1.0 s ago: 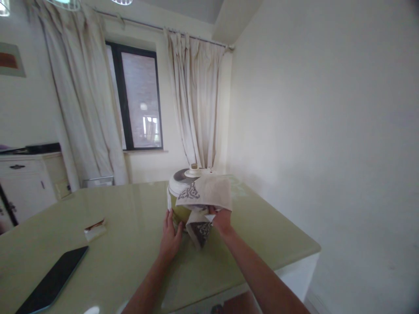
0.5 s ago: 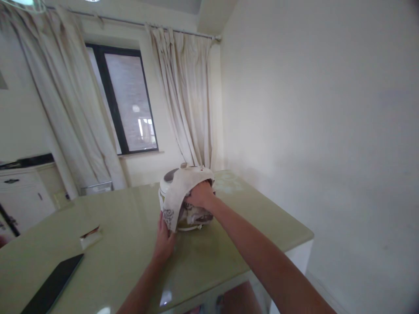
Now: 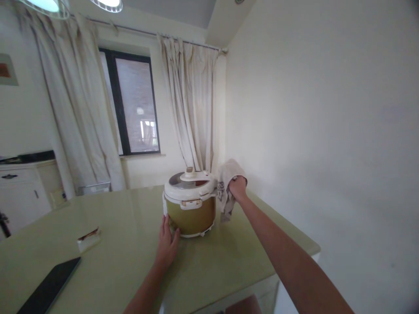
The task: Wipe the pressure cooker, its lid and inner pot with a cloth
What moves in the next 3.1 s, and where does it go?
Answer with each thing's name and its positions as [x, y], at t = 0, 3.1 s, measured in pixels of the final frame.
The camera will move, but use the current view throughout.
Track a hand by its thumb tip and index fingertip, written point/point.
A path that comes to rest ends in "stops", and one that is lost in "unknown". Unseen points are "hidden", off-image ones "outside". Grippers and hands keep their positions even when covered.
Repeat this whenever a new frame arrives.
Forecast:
beige patterned cloth: [228, 185] [195, 193]
right hand: [225, 178]/[222, 173] [188, 179]/[185, 174]

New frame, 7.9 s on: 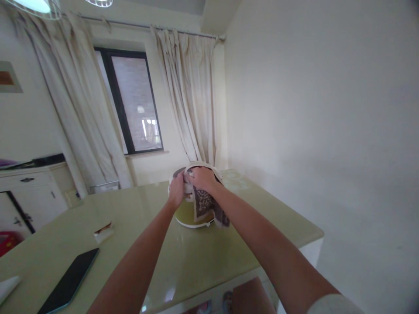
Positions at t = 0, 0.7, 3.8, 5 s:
beige patterned cloth: [204, 201] [213, 210] [175, 221] [180, 217]
gold and white pressure cooker body: [192, 209] [195, 210] hidden [175, 223]
round white and brown cooker lid: [195, 174] [197, 179] [171, 186] [171, 186]
left hand: [180, 173]/[189, 170] [191, 182]/[193, 177] unknown
right hand: [187, 174]/[190, 173] [212, 200]/[211, 197] [170, 231]/[162, 219] [160, 224]/[157, 208]

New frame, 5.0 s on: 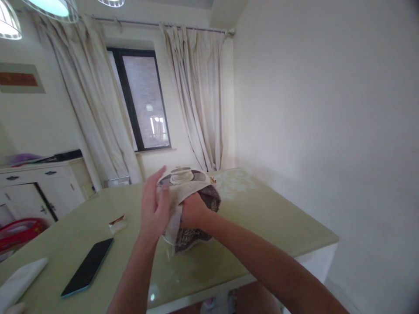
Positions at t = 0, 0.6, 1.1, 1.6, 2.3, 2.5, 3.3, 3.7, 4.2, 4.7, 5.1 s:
beige patterned cloth: [188, 214] [205, 223] [177, 196] [176, 195] [193, 235] [189, 228] [188, 219] [188, 219] [181, 198] [210, 185] [197, 191]
gold and white pressure cooker body: [190, 220] [190, 220] [190, 220] [190, 220] [190, 220] [190, 220] [190, 220] [191, 215] [213, 205] [229, 209] [229, 209]
round white and brown cooker lid: [184, 180] [184, 180] [184, 180] [184, 180] [184, 180] [184, 180] [184, 180] [186, 185] [209, 178] [224, 178] [224, 178]
left hand: [168, 186]/[168, 169] [202, 205]/[206, 196] [169, 189]/[179, 176] [191, 201]/[194, 188] [216, 240]/[217, 239] [208, 234]/[212, 235] [214, 225]/[216, 221] [211, 224]/[214, 225] [185, 181]/[186, 177] [211, 182]/[214, 173] [204, 175]/[203, 174]
right hand: [170, 219]/[167, 204] [207, 213]/[209, 200] [195, 174]/[192, 163] unknown

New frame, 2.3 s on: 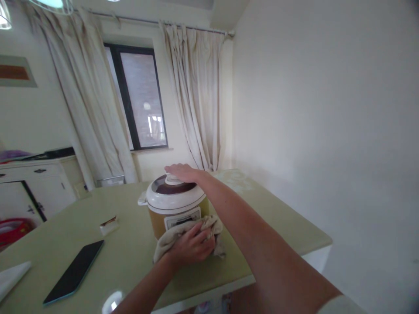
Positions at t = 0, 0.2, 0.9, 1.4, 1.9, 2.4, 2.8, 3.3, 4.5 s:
beige patterned cloth: [187, 235] [183, 229] [182, 219] [183, 219] [175, 198] [205, 185] [192, 191] [214, 204] [201, 201]
gold and white pressure cooker body: [179, 222] [179, 222] [179, 222] [184, 216] [207, 205] [224, 209] stops
round white and brown cooker lid: [175, 189] [175, 189] [175, 189] [180, 184] [204, 177] [219, 178] stops
left hand: [210, 241]/[212, 240] [203, 234]/[206, 235] [208, 226]/[211, 222] [205, 225]/[209, 226] [180, 180]/[181, 176] [207, 182]/[210, 173] [200, 174]/[199, 173] [209, 205]/[217, 196] [199, 189]/[194, 180]
right hand: [167, 172]/[163, 171] [168, 172]/[163, 171] [167, 174]/[165, 171] [168, 174]/[171, 170] [196, 163]/[202, 164] unknown

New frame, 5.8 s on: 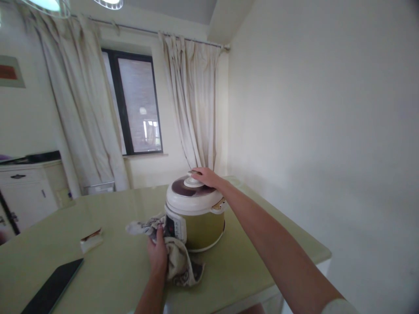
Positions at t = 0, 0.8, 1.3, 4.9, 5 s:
beige patterned cloth: [172, 253] [171, 258] [171, 258] [200, 237] [200, 238]
round white and brown cooker lid: [194, 189] [189, 192] [190, 190] hidden [227, 231]
left hand: [160, 227]/[159, 227] [156, 231]/[157, 231] [160, 231]/[159, 228] [217, 238]/[216, 220] [218, 239]/[217, 220]
right hand: [191, 175]/[190, 170] [180, 177]/[187, 175] [185, 175]/[189, 175] unknown

